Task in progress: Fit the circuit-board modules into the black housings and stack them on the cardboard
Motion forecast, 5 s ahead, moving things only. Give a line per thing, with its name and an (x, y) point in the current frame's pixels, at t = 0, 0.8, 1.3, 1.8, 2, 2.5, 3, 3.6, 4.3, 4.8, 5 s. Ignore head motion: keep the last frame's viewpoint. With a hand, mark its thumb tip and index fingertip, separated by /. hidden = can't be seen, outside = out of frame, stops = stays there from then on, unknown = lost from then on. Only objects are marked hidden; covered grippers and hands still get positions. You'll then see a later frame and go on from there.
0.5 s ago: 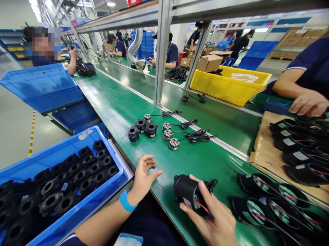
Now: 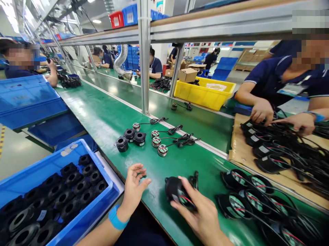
black housing with fitted circuit board and cable: (178, 192) (169, 188) (189, 180) (208, 181) (216, 181) stops
round black housing: (140, 138) (140, 138) (140, 138) (140, 149) (140, 154) (139, 168) (151, 184) (156, 184) (149, 165) (151, 164) (151, 167)
round circuit-board module with cable: (162, 150) (162, 150) (162, 150) (162, 150) (162, 150) (162, 164) (162, 177) (158, 182) (149, 166) (151, 165) (152, 168)
round circuit-board module with cable: (174, 107) (174, 107) (174, 107) (174, 107) (174, 107) (174, 107) (174, 107) (174, 107) (174, 107) (189, 112) (194, 115)
left hand: (149, 177)/(140, 166) (175, 213)/(160, 175) (195, 196)/(194, 171) (153, 144)/(150, 130) (145, 146)/(147, 137) (144, 177)/(142, 158) (160, 198)/(159, 175) (163, 195)/(160, 170) (153, 177)/(151, 160) (154, 176)/(143, 151) (155, 182)/(143, 155)
right hand: (173, 198)/(177, 176) (206, 188)/(192, 178) unknown

